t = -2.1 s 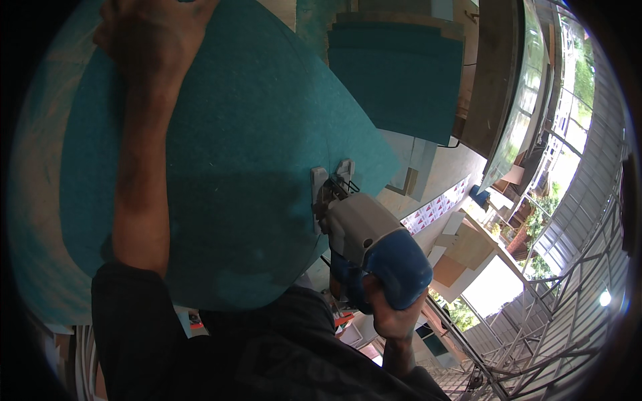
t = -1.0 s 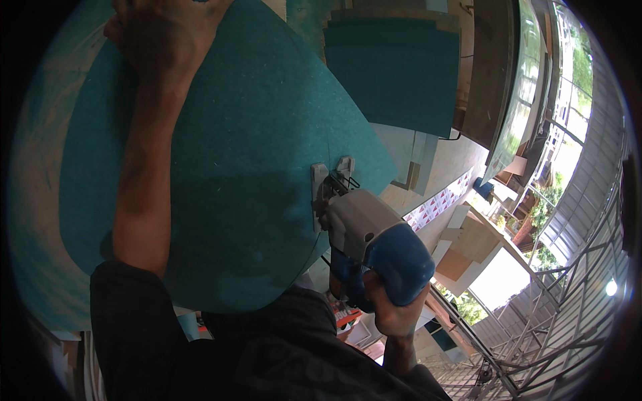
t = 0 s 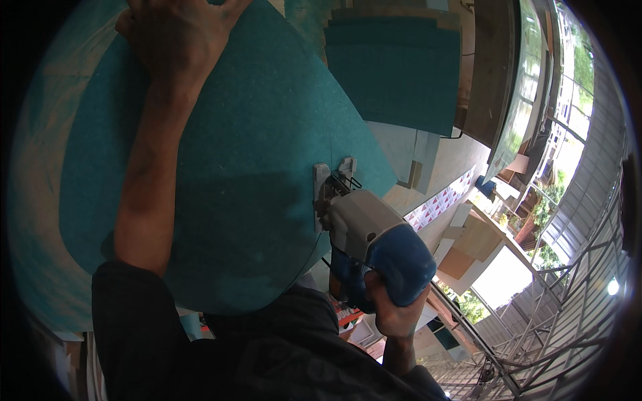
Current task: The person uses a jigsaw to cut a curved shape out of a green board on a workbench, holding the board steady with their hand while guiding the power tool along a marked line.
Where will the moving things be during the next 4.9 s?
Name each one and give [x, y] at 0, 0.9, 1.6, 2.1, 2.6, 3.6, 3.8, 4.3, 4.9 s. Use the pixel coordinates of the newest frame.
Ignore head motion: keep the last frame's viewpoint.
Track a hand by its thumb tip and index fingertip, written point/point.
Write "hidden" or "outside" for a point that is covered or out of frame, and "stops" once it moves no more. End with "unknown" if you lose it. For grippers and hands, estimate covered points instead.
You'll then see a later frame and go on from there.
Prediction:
left hand: outside outside outside outside outside [284, 5]/outside [290, 7]/outside [299, 11]/outside [296, 13]/outside

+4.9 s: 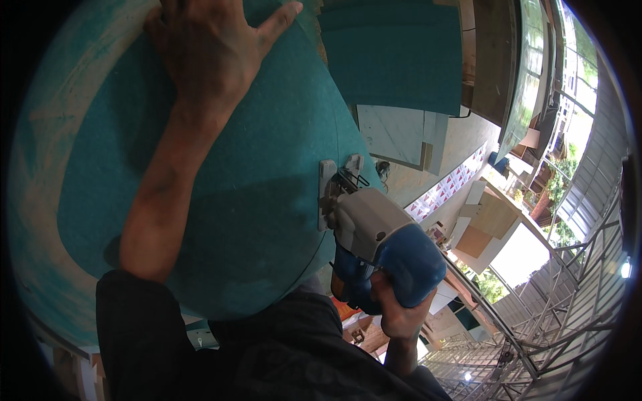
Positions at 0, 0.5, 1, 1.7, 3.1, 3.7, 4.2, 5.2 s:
blue and grey jigsaw: [376, 234] [378, 231] [380, 228] [382, 223] [385, 214] [385, 211] [387, 208] [368, 255]
rounded green board: [228, 161] [227, 160] [225, 160] [222, 159] [217, 160] [215, 159] [217, 160] [231, 184]
left hand: [276, 12]/outside [273, 16]/outside [278, 16]/outside [284, 16]/outside [285, 18]/outside [284, 19]/outside [293, 10]/outside [315, 32]/[313, 18]
right hand: [374, 279]/[383, 262] [375, 277]/[385, 259] [380, 272]/[389, 256] [384, 267]/[390, 252] [389, 258]/[392, 250] [389, 257]/[395, 247] [391, 251]/[397, 244] [365, 284]/[370, 279]

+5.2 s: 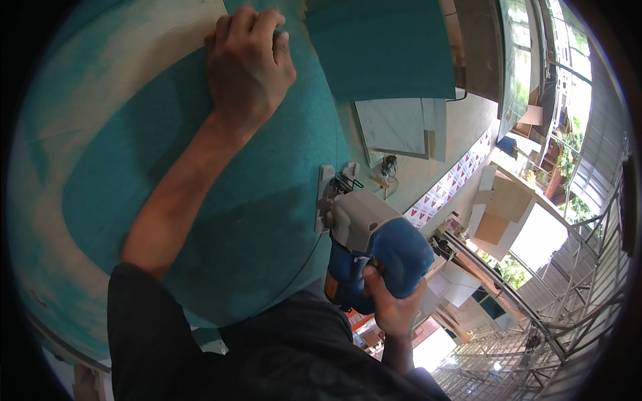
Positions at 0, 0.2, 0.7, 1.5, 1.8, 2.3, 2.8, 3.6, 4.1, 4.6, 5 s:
blue and grey jigsaw: [368, 239] [370, 237] [368, 238] [372, 232] [374, 232] [375, 229] [377, 226] [377, 221] [380, 217] [380, 213] [382, 212]
left hand: [285, 34]/[280, 22] [272, 20]/[250, 12] [253, 24]/[235, 32] [253, 25]/[238, 37] unknown
right hand: [368, 268]/[373, 264] [367, 265]/[373, 262] [371, 269]/[375, 266] [377, 264]/[381, 261] [378, 263]/[382, 258] [378, 262]/[383, 256] [381, 259]/[388, 251] [382, 252]/[385, 252] [384, 248]/[388, 249] [385, 245]/[391, 245] [387, 247]/[397, 236]

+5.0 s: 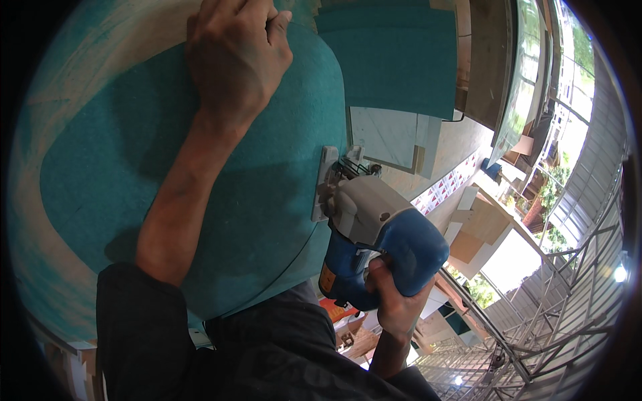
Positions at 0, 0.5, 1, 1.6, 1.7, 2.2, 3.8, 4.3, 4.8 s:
blue and grey jigsaw: [373, 229] [374, 227] [374, 228] [375, 227] [375, 227] [377, 225] [381, 221] [383, 220] hidden
left hand: [281, 14]/[264, 24] [288, 18]/[271, 28] [295, 24]/[279, 31] [308, 29]/[289, 33] [309, 29]/[290, 34] [310, 32]/[291, 36] [315, 40]/[297, 45] [317, 43]/[300, 47] [317, 45]/[302, 48]
right hand: [374, 264]/[385, 254] [376, 264]/[387, 250] [378, 259]/[383, 259] [380, 258]/[380, 262] [380, 258]/[381, 261] [383, 256]/[383, 259] [386, 253]/[389, 254] [388, 251]/[390, 252] unknown

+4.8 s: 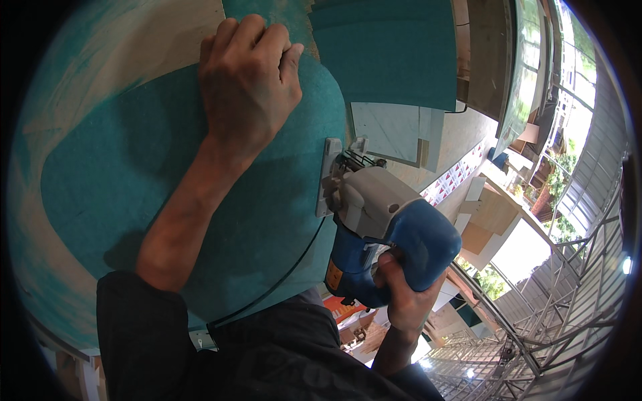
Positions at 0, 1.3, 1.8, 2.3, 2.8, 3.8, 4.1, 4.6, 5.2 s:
blue and grey jigsaw: hidden [382, 218] [384, 217] [383, 217] [389, 209] [402, 313] [360, 308] [334, 289] [342, 291]
rounded green board: [221, 187] [216, 189] [213, 188] [209, 187] [204, 192] [188, 184] [177, 195] [170, 253] [184, 301]
left hand: [299, 48]/[283, 53] [302, 51]/[286, 56] [303, 55]/[288, 60] [303, 54]/[288, 60] [303, 54]/[286, 62] [135, 192]/[107, 183] [194, 274]/[148, 268] [231, 278]/[199, 282] [264, 294]/[256, 285]

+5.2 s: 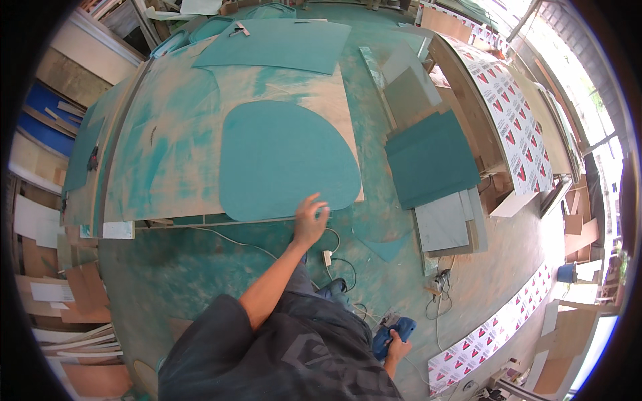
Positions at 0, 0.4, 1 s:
blue and grey jigsaw: [391, 334] [427, 278] [253, 162]
rounded green board: [285, 161] [284, 163] [302, 148]
left hand: [325, 210]/[322, 204] [238, 221]/[242, 222] [241, 225]/[259, 226]
right hand: [392, 331]/[394, 332] [436, 282]/[437, 279] [278, 159]/[273, 157]

